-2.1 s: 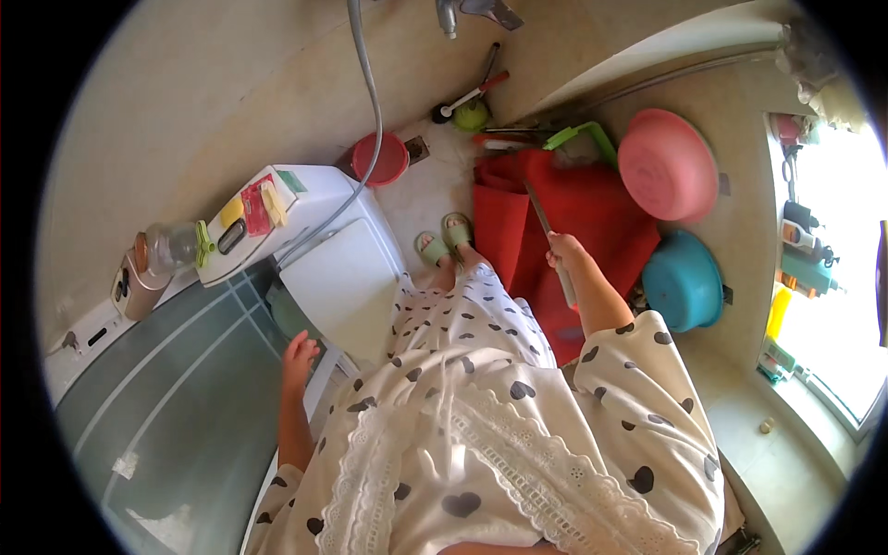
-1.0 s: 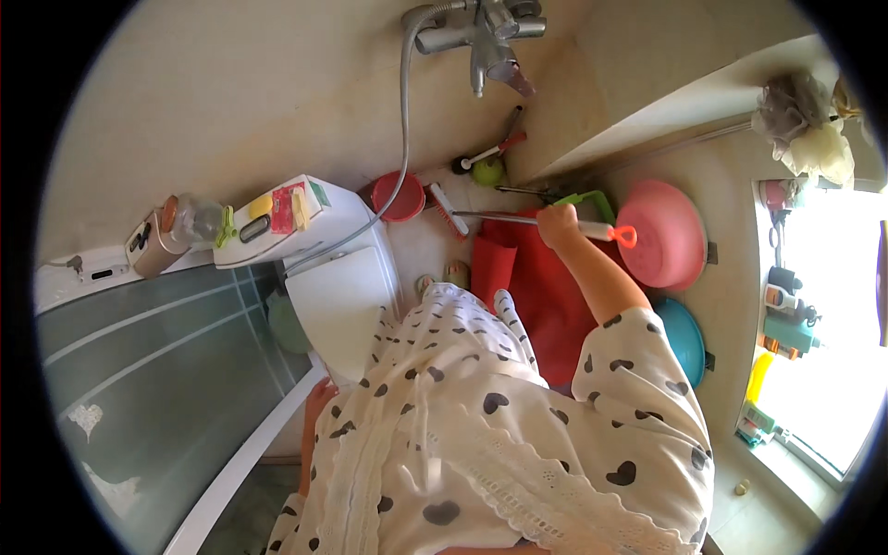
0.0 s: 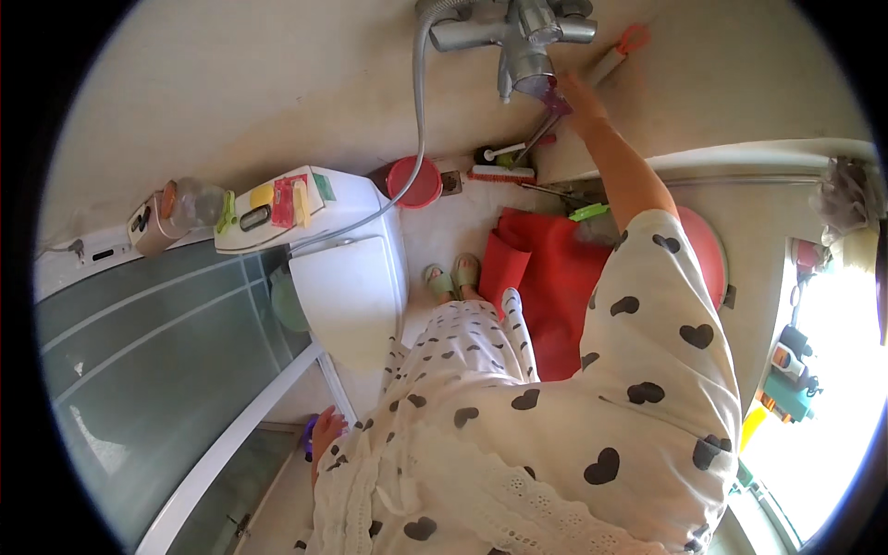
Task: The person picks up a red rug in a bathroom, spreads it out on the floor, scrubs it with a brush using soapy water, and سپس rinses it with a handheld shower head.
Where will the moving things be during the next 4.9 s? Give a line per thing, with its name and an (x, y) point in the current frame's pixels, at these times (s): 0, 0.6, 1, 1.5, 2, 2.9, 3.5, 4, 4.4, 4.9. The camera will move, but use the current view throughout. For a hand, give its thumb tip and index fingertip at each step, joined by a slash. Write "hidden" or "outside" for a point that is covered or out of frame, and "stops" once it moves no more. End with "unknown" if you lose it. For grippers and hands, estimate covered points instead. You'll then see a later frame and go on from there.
long-handled scrub brush with red bristles: (545, 128) (576, 131) stops
large red mesh rug: (555, 277) (555, 277) (555, 277) (555, 277) (555, 277) (533, 316) (539, 321) (539, 298) (546, 319) (536, 327)
left hand: (338, 419)/(333, 408) (332, 368)/(330, 356) (332, 289)/(334, 278) (394, 306)/(399, 297) (389, 314)/(390, 302) (548, 366)/(569, 367) (551, 356)/(565, 367) (576, 327)/(591, 337) (531, 352)/(542, 341) (531, 353)/(545, 343)
right hand: (569, 107)/(558, 89) (594, 194)/(591, 171) (556, 425)/(561, 421) (480, 476)/(486, 473) (472, 450)/(478, 446) (554, 371)/(567, 379) (546, 386)/(558, 389) (545, 365)/(549, 362) (559, 401)/(567, 416) (554, 418)/(555, 418)

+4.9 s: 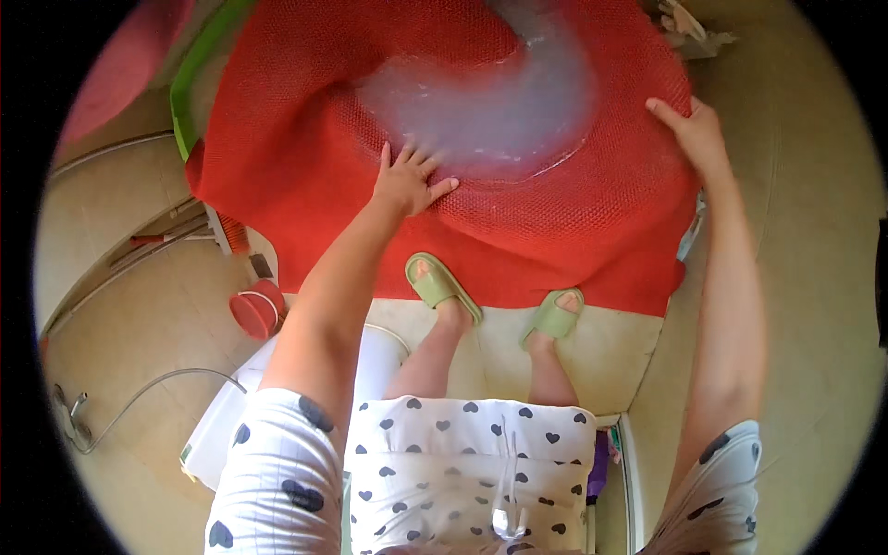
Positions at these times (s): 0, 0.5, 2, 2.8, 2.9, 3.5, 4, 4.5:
large red mesh rug: (444, 160) (416, 147) (391, 156) (338, 191) (331, 199) (340, 435) (429, 347) (516, 384)
left hand: (455, 184)/(443, 149) (463, 213)/(425, 150) (554, 157)/(492, 116) (610, 411)/(592, 331) (624, 420)/(592, 343) (529, 554)/(526, 519) (583, 465)/(523, 382) (557, 450)/(555, 430)
right hand: (649, 101)/(660, 97) (601, 292)/(616, 267) (539, 404)/(540, 367) unknown

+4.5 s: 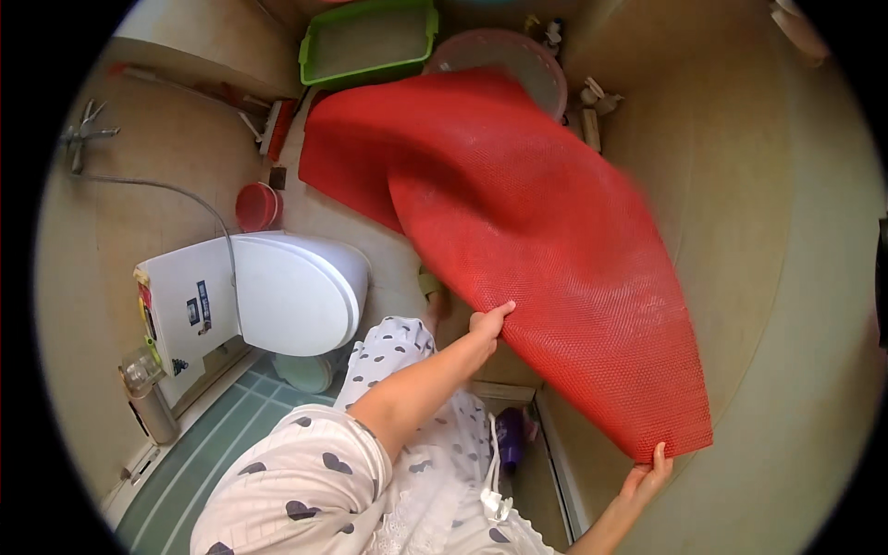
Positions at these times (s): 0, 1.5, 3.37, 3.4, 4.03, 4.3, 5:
large red mesh rug: (506, 215) (498, 222) (476, 241) (479, 242) (391, 324) (395, 327) (394, 315)
left hand: (512, 302)/(506, 304) (442, 280)/(445, 282) (506, 216)/(487, 222) (494, 214)/(475, 221) (255, 345)/(262, 337) (260, 358)/(265, 353) (287, 337)/(293, 351)
right hand: (665, 443)/(670, 431) (668, 336)/(665, 333) (516, 426)/(508, 404) (520, 428)/(513, 406) (502, 428)/(504, 410) (476, 416)/(480, 400) (504, 411)/(505, 404)

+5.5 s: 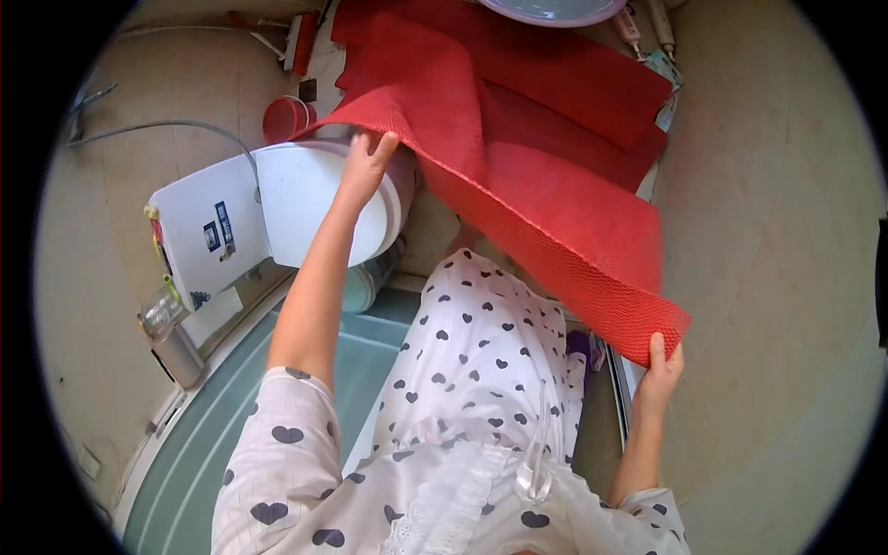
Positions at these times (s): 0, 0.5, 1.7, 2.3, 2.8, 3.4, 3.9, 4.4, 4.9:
large red mesh rug: (479, 166) (450, 141) (474, 157) (491, 153) (476, 154) (471, 165) (478, 171) (483, 177) (485, 163)
left hand: (393, 131)/(394, 132) (330, 120)/(339, 112) (398, 158)/(370, 158) (430, 155)/(416, 142) (386, 146)/(432, 115) (372, 153)/(378, 146) (422, 183)/(447, 156) (447, 193)/(462, 185) (460, 186)/(481, 166)
right hand: (660, 334)/(658, 320) (701, 358)/(699, 344) (660, 332)/(660, 334) (478, 220)/(495, 176) (503, 242)/(508, 197) (511, 239)/(509, 225) (499, 224)/(503, 234) (494, 226)/(515, 210) (521, 217)/(526, 215)

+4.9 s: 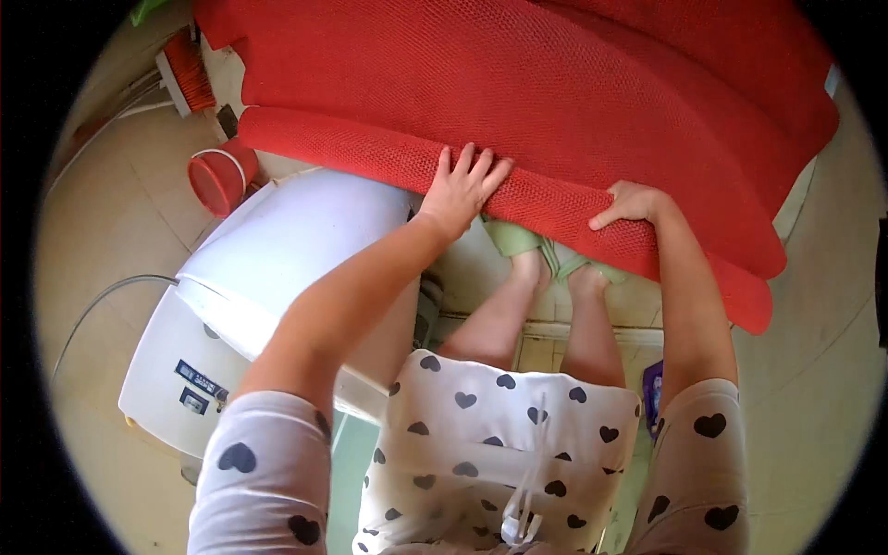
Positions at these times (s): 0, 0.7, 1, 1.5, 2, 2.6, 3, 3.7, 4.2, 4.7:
large red mesh rug: (506, 139) (526, 111) (549, 107) (563, 91) (560, 132) (527, 218) (519, 217) (490, 251) (505, 230) (521, 231)
left hand: (472, 195)/(499, 152) (469, 180)/(505, 117) (478, 122)/(496, 101) (478, 64)/(523, 34) (448, 139)/(462, 114) (426, 244)/(435, 192) (394, 228)/(439, 164) (327, 317)/(342, 254) (427, 227)/(392, 190) (416, 296)/(418, 219)
right hand: (594, 231)/(599, 211) (614, 213)/(620, 173) (623, 172)/(662, 129) (674, 165)/(663, 129) (664, 227)/(672, 173) (613, 323)/(600, 296) (611, 307)/(598, 290) (612, 288)/(617, 301) (591, 289)/(583, 261) (569, 277)/(567, 267)

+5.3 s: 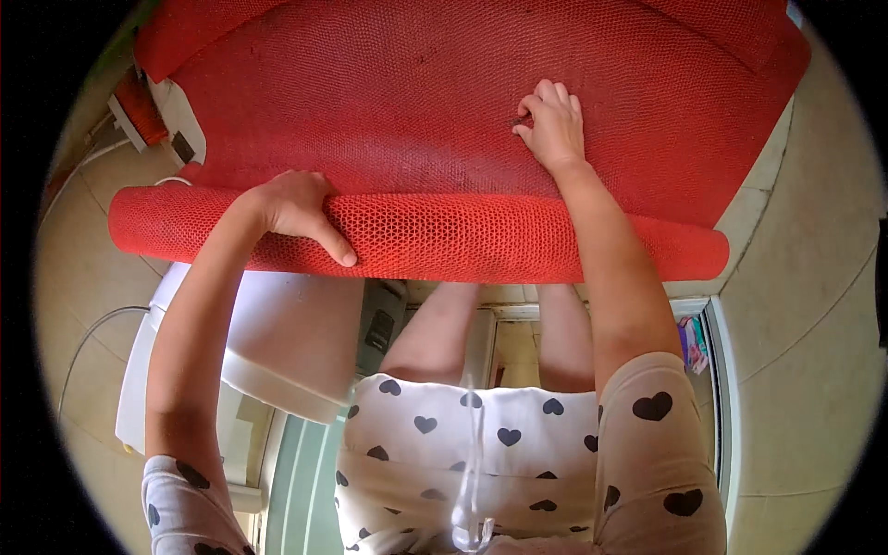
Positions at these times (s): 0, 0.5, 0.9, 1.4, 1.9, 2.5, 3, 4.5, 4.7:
large red mesh rug: (437, 194) (435, 197) (434, 199) (421, 197) (418, 197) (373, 188) (360, 183) (420, 203) (425, 196)
left hand: (342, 266)/(335, 214) (341, 267)/(331, 218) (356, 272)/(332, 219) (367, 269)/(331, 216) (390, 272)/(354, 227) (391, 277)/(372, 237) (393, 277)/(384, 231) (355, 268)/(357, 212) (343, 262)/(354, 231)
right hand: (524, 127)/(525, 115) (545, 127)/(546, 115) (535, 123)/(536, 121) (561, 127)/(565, 121) (562, 133)/(565, 126) (464, 55)/(461, 40) (468, 48)/(471, 49) (577, 283)/(566, 197) (581, 274)/(573, 220)

